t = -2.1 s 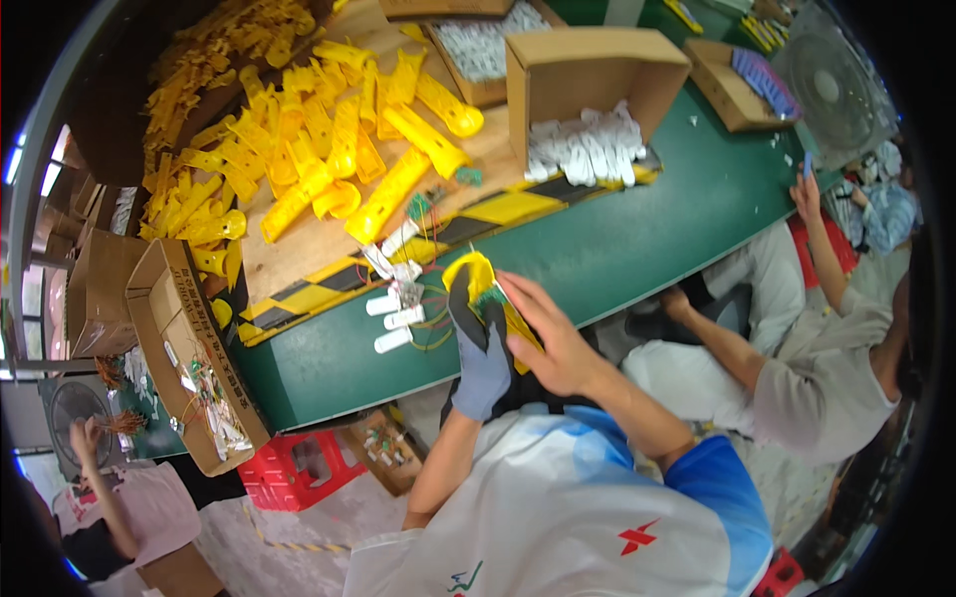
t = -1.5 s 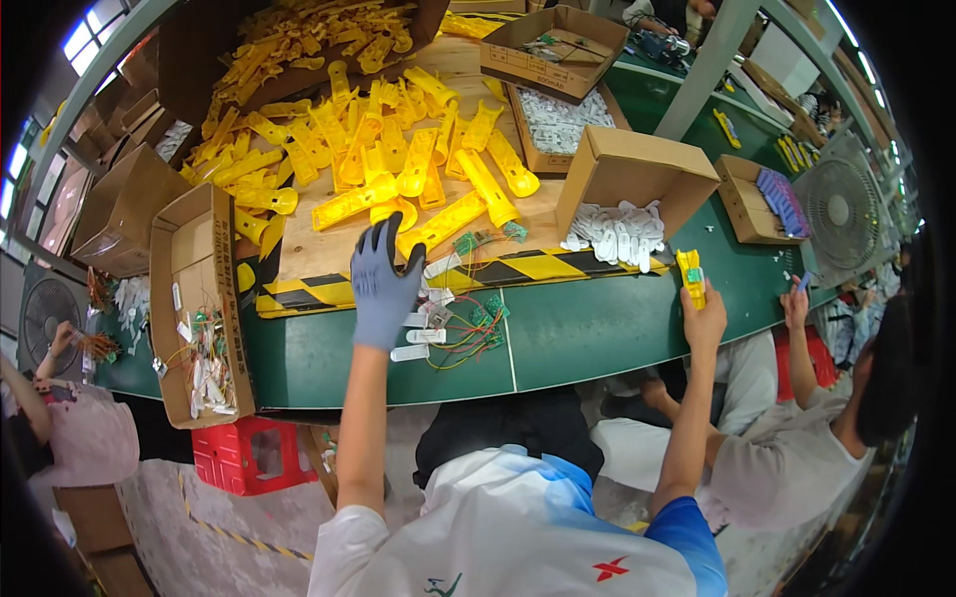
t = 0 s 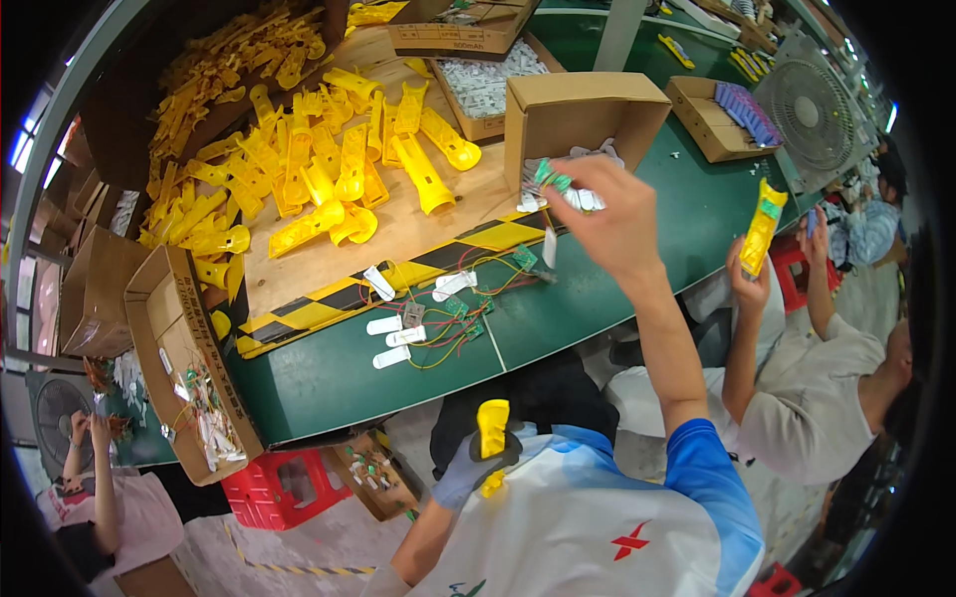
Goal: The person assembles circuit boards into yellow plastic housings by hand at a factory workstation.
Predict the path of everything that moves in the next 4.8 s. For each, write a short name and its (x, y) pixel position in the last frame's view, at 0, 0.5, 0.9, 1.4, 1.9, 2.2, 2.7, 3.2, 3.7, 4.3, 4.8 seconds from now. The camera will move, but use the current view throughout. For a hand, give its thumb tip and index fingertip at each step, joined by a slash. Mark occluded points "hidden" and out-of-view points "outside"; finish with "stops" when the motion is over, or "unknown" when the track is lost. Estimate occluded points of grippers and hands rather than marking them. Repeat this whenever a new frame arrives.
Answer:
yellow plastic housing: (491, 443) (467, 345) (497, 350) (456, 355) (467, 404) (441, 357) (461, 339) (402, 291) (392, 282) stops
green circuit board with wires and white tab: (551, 178) (592, 315) (554, 318) (510, 324) (501, 350) (511, 376) (529, 418) (556, 365) (535, 346) (546, 342) (532, 343)
left hand: (513, 454)/(514, 423) (451, 339)/(473, 294) (511, 367)/(494, 331) (461, 345)/(438, 318) (492, 374)/(478, 348) (419, 355)/(446, 335) (428, 312)/(460, 302) (348, 265)/(391, 257) (347, 260)/(380, 252) (351, 251)/(381, 253) (347, 252)/(377, 253)
right hand: (562, 189)/(568, 164) (590, 338)/(604, 309) (541, 336)/(546, 314) (509, 335)/(511, 349) (495, 363)/(509, 373) (495, 365)/(473, 333) (507, 386)/(473, 352) (576, 384)/(532, 330) (528, 369)/(526, 330) (535, 369)/(541, 336) (529, 365)/(527, 339)

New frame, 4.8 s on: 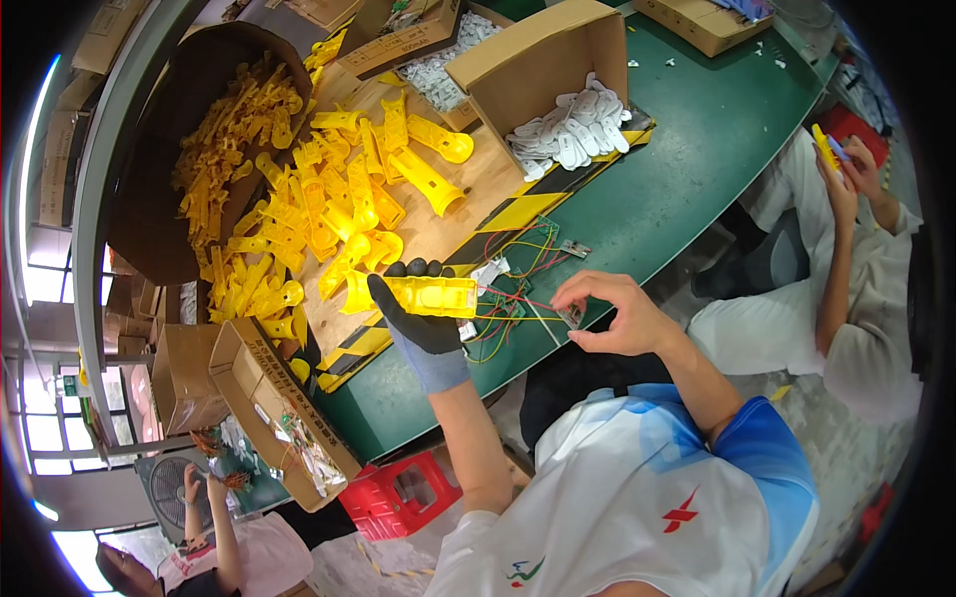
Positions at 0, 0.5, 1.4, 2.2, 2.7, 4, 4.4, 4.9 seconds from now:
yellow plastic housing: (414, 296) (465, 306) (484, 325) (480, 337) (508, 335) (519, 337) stops
green circuit board with wires and white tab: (571, 313) (520, 298) (534, 316) (512, 312) stops
left hand: (370, 281)/(400, 271) (503, 324)/(466, 291) (513, 336)/(480, 317) (504, 322)/(484, 305) (478, 319)/(503, 304) (497, 321)/(522, 316) (502, 321)/(528, 318) (514, 321)/(531, 318)
right hand: (577, 336)/(565, 311) (525, 300)/(572, 303) (543, 297)/(560, 303) (528, 311)/(521, 308) (531, 309)/(524, 303) (528, 313)/(535, 311) (529, 315)/(540, 317) (527, 315)/(543, 318)

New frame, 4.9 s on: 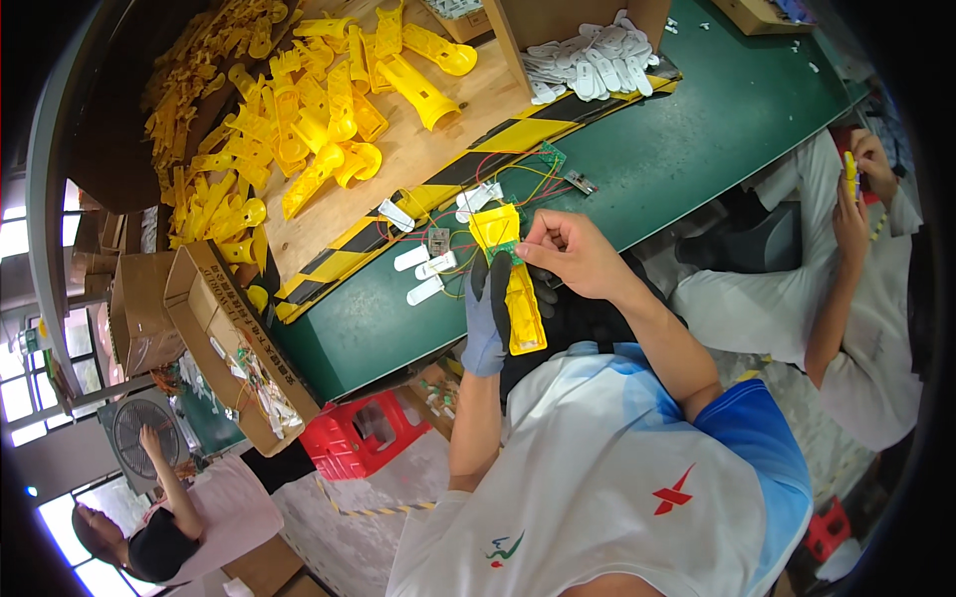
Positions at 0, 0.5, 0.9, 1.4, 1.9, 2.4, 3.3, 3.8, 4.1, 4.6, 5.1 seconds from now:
yellow plastic housing: (509, 278) (502, 279) (505, 273) (512, 268) (511, 271) (526, 265) (527, 263) (521, 266) (546, 265) (715, 84) (730, 100)
green circuit board with wires and white tab: (506, 252) (496, 258) (501, 253) (504, 250) (504, 254) (519, 254) (518, 250) (519, 252) (535, 259) (718, 79) (725, 77)
white oval plastic piece: hidden hidden (650, 81) (622, 168) (611, 177) (536, 246) (538, 247) (533, 251) hidden hidden hidden
left hand: (504, 255)/(522, 254) (499, 258)/(509, 259) (486, 253)/(518, 256) (496, 251)/(517, 242) (496, 255)/(515, 243) (517, 268)/(503, 243) (523, 263)/(508, 237) (521, 269)/(513, 248) (561, 302)/(539, 248) (475, 281)/(456, 246) (481, 206)/(465, 173)
right hand: (520, 250)/(537, 256) (539, 223)/(551, 229) (648, 85)/(656, 79) (638, 169)/(635, 154) (626, 192)/(629, 181) (543, 253)/(536, 244) (547, 270)/(531, 233) (543, 270)/(527, 235) (553, 337)/(542, 222) (715, 97)/(736, 69) (551, 165)/(545, 129)

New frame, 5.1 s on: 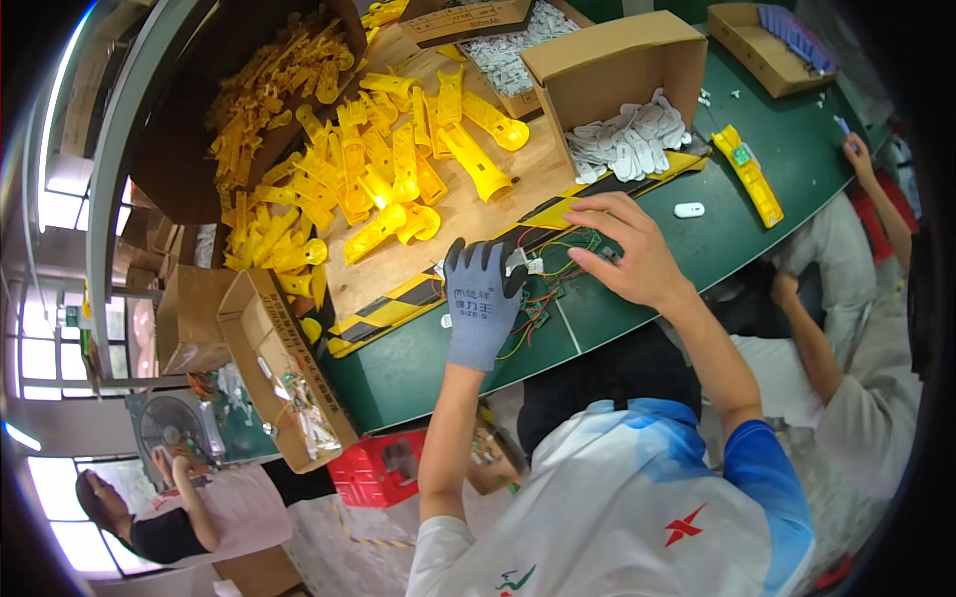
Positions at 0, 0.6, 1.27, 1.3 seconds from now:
yellow plastic housing: (375, 233) (375, 233) (448, 310) (447, 315)
green circuit board with wires and white tab: (587, 239) (626, 207) (532, 321) (534, 324)
left hand: (521, 276)/(509, 246) (411, 236)/(359, 203) (427, 285)/(429, 286) (428, 289)/(431, 289)
right hand: (582, 248)/(580, 215) (709, 172)/(687, 160) (528, 339)/(532, 331) (531, 337)/(535, 330)

